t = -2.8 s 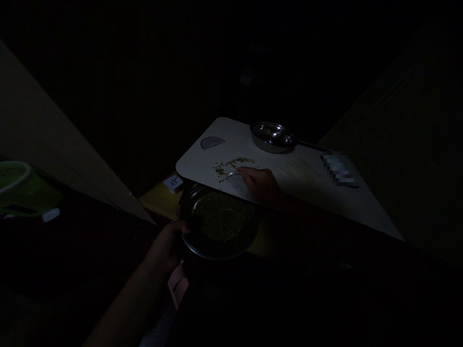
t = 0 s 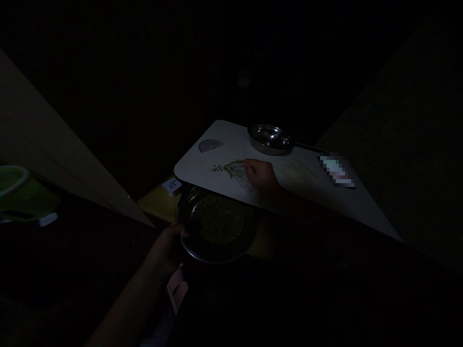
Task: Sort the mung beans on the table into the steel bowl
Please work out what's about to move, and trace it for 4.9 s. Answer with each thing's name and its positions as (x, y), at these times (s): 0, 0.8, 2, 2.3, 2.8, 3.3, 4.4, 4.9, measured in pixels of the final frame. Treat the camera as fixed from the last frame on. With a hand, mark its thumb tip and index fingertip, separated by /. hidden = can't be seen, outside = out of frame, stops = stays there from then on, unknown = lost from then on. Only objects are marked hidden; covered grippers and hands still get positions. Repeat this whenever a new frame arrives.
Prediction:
clear plastic protractor: (241, 174) (231, 182) (230, 184) (229, 184) (228, 182) (229, 183) (226, 182) (219, 186)
right hand: (245, 165)/(237, 164) (234, 175)/(226, 171) unknown

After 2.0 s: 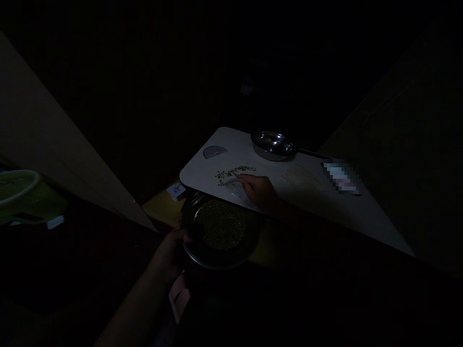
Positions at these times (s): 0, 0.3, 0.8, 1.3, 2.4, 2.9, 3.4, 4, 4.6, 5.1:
clear plastic protractor: (233, 189) (233, 189) (231, 187) (232, 188) (230, 187) (223, 191) (247, 183) (238, 186) (247, 184) (275, 183)

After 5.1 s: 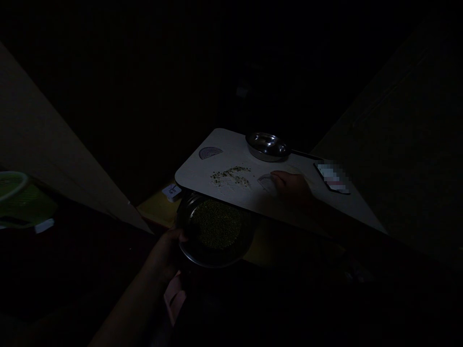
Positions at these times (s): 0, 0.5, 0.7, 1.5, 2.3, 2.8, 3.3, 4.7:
clear plastic protractor: (269, 183) (271, 179) (264, 176) (260, 169) (277, 179) (278, 176) (261, 178) (261, 187)
right hand: (274, 176)/(267, 174) (275, 174)/(269, 176) (267, 170)/(261, 171) (268, 162)/(262, 161) (284, 173)/(277, 175) (284, 171)/(277, 175) (269, 172)/(262, 173) (267, 180)/(258, 186)

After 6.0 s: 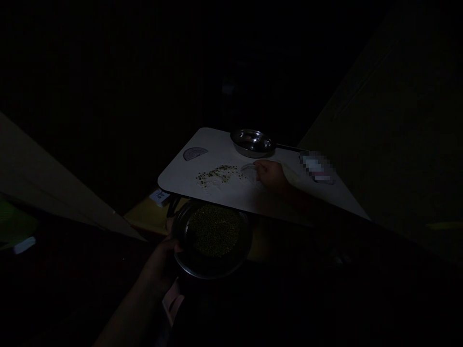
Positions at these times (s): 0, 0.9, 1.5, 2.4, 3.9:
clear plastic protractor: (250, 172) (256, 179) (250, 178) (243, 184) (236, 182)
right hand: (256, 165)/(249, 169) (261, 172)/(254, 175) (255, 171)/(247, 173) (245, 175)/(239, 181) (241, 174)/(233, 176)

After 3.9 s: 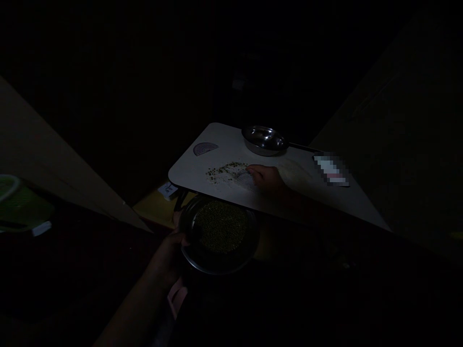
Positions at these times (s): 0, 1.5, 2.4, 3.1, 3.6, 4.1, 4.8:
clear plastic protractor: (245, 178) (241, 172) (237, 175) (230, 174) (224, 184) (230, 185) (230, 183)
right hand: (251, 171)/(242, 172) (245, 165)/(236, 167) (241, 169)/(233, 168) (235, 169)/(225, 168) (230, 179)/(222, 182) (236, 177)/(226, 179) (237, 176)/(231, 172)

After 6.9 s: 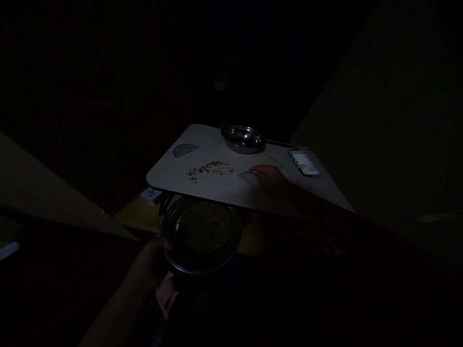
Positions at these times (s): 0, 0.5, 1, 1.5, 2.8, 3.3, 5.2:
clear plastic protractor: (250, 178) (262, 167) (222, 179) (211, 178) hidden (233, 185) (223, 185)
right hand: (254, 171)/(246, 172) (266, 161)/(261, 160) (220, 169)/(211, 168) (212, 170)/(206, 174) unknown

